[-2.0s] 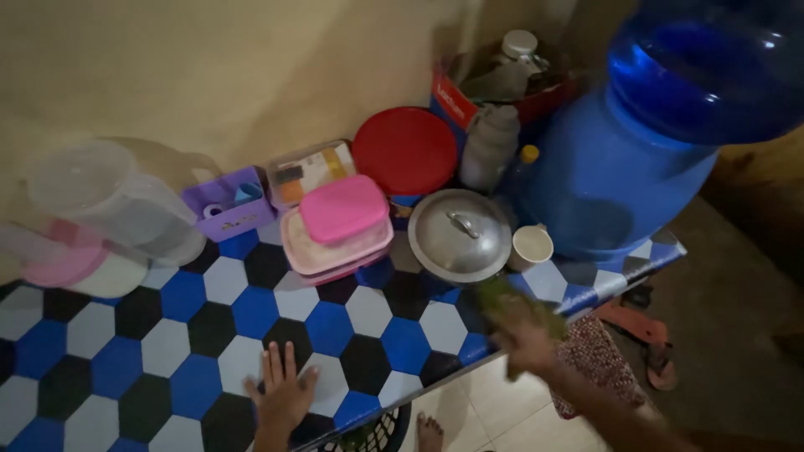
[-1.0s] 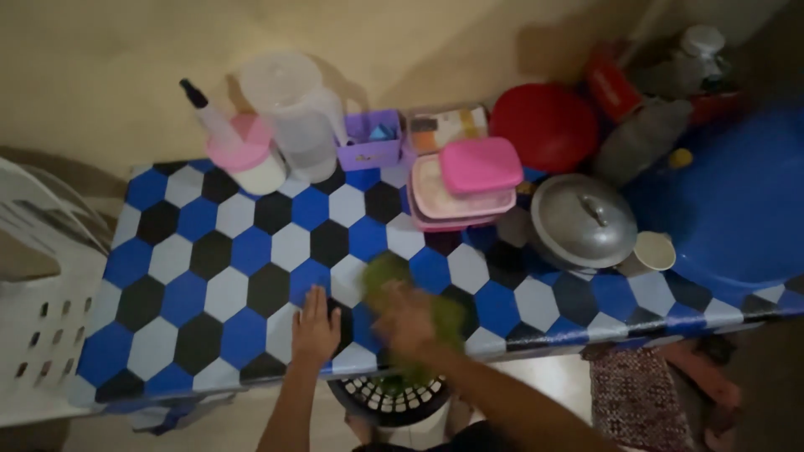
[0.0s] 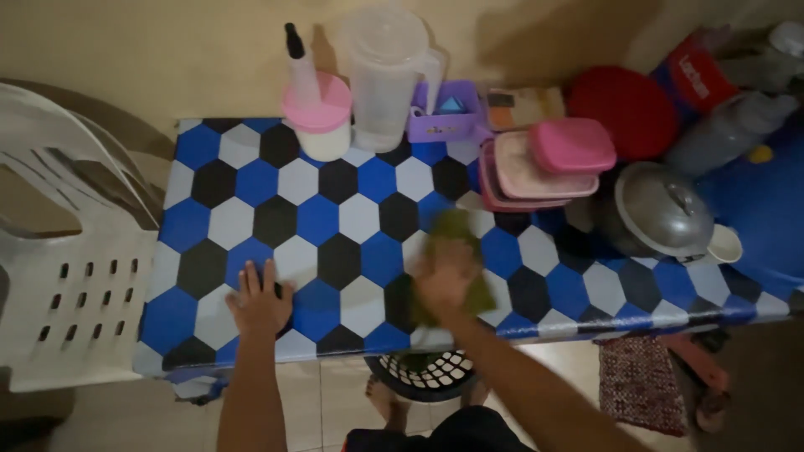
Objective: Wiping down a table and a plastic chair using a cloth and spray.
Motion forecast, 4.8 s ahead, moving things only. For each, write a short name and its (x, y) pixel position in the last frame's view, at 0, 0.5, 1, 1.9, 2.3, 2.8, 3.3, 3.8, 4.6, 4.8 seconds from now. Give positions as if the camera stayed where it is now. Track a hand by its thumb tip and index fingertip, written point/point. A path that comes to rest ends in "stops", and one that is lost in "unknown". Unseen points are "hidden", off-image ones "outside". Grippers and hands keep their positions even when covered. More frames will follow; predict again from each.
green cloth: (452, 266) (463, 257) (341, 290) (325, 227) (361, 224) (376, 214) (243, 308) (261, 228) (214, 217) (194, 209)
left hand: (290, 282)/(267, 258) (286, 274)/(264, 251) (282, 275)/(260, 253) (283, 281)/(262, 260) (285, 283)/(267, 261) (295, 289)/(271, 267) (132, 267)/(131, 254) (174, 252)/(160, 232) (183, 258)/(165, 234) (189, 264)/(168, 245)
right hand: (421, 258)/(441, 237) (449, 268)/(447, 240) (316, 308)/(315, 275) (295, 240)/(300, 214) (344, 238)/(336, 219) (354, 214)/(364, 196) (221, 341)/(220, 325) (235, 241)/(239, 216) (197, 252)/(183, 230) (184, 233)/(168, 217)

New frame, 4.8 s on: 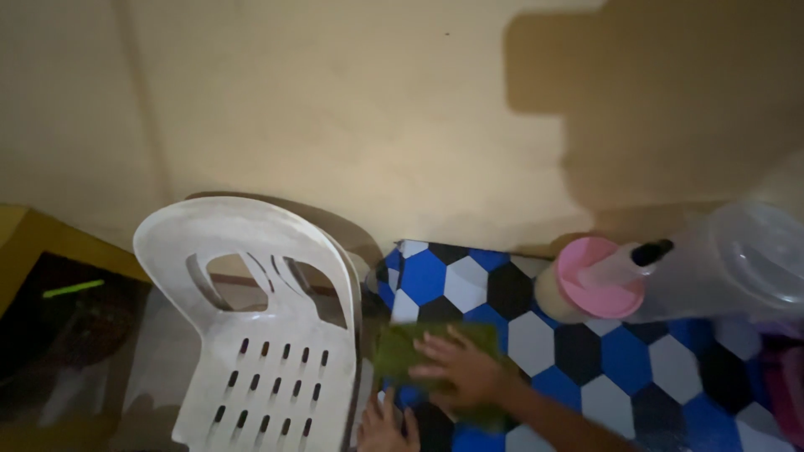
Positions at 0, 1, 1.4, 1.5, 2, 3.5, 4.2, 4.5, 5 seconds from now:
green cloth: (440, 367) (460, 329) (468, 300) (489, 356) (478, 282) outside outside outside (641, 416)
left hand: (407, 412)/(385, 383) (409, 408)/(392, 373) (411, 406)/(394, 374) (411, 408)/(393, 372) (410, 404)/(392, 371) (448, 428)/(438, 391) (501, 400)/(485, 363) (494, 393)/(477, 352) (495, 398)/(481, 357)
right hand: (433, 400)/(411, 372) (438, 345)/(431, 311) (442, 320)/(442, 288) (464, 374)/(462, 337) (449, 290)/(452, 259) outside outside/(636, 425) outside/(748, 438) (591, 396)/(579, 377)

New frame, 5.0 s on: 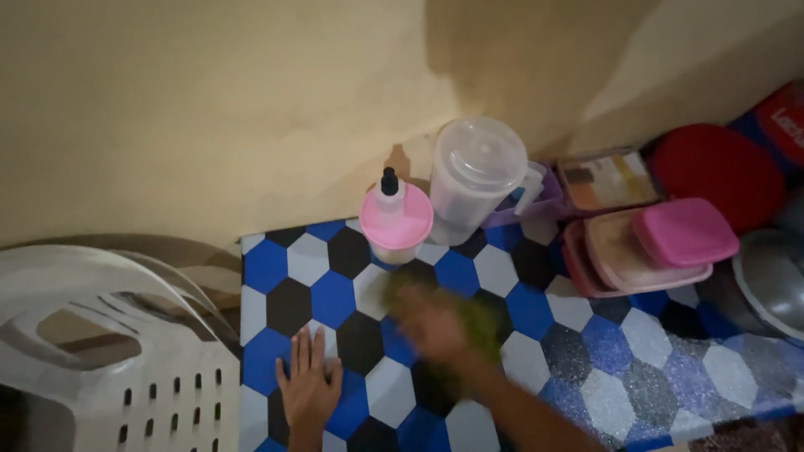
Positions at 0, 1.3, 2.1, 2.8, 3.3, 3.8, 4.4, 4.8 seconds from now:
green cloth: (446, 329) (521, 335) (331, 259) (326, 318) (323, 296) (559, 377) (415, 382) (646, 424)
left hand: (337, 361)/(318, 330) (325, 354)/(307, 321) (289, 340)/(286, 315) (268, 337)/(252, 314) (276, 340)/(256, 318) (270, 341)/(250, 321) (273, 344)/(255, 323) (272, 352)/(258, 330)
right hand: (407, 328)/(398, 317) (487, 308)/(499, 285) (288, 264)/(282, 246) (282, 334)/(272, 317) (281, 306)/(270, 286) (532, 337)/(552, 323) (382, 393)/(376, 373) (613, 386)/(638, 365)

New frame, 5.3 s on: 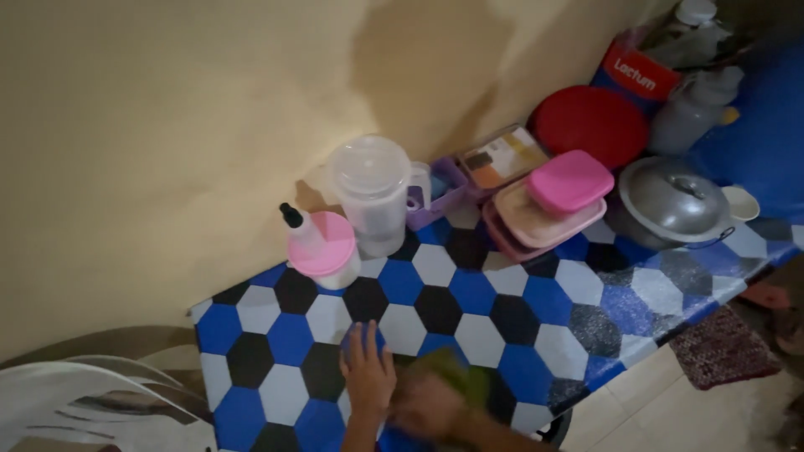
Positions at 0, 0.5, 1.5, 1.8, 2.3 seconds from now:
green cloth: (442, 392) (598, 322) (496, 323) (450, 289) (455, 368)
left hand: (383, 345)/(367, 322) (387, 365)/(375, 341) (396, 363)/(382, 339) (396, 361)/(382, 339) (381, 366)/(370, 343)
right hand: (401, 419)/(392, 408) (560, 306)/(573, 281) (464, 347)/(450, 323) (415, 314)/(400, 295) (427, 412)/(407, 389)

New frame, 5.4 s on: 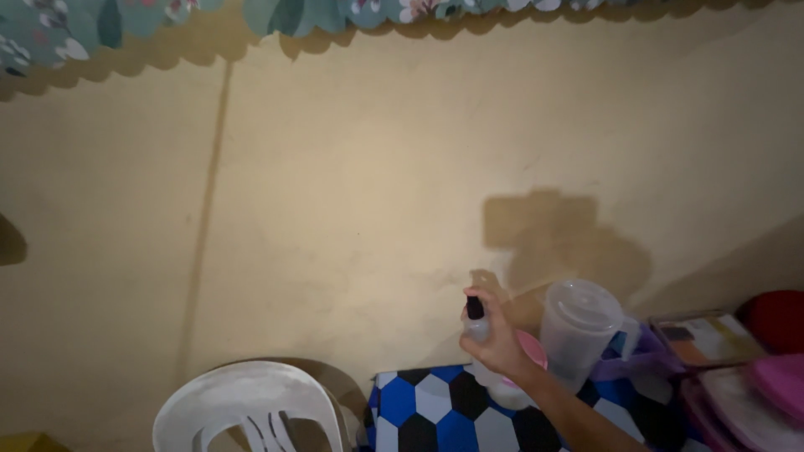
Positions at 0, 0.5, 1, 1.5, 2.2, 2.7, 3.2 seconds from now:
green cloth: hidden hidden outside outside outside (424, 427) (498, 338)
small spray bottle with black nozzle: (477, 326) (483, 325) (493, 345) (493, 357) (515, 397) (537, 440) (537, 440)
right hand: (464, 338)/(468, 293) (471, 339)/(471, 294) (480, 353)/(485, 314) (484, 368)/(484, 333) (506, 415)/(518, 370) outside/(563, 411) (510, 304)/(484, 304)

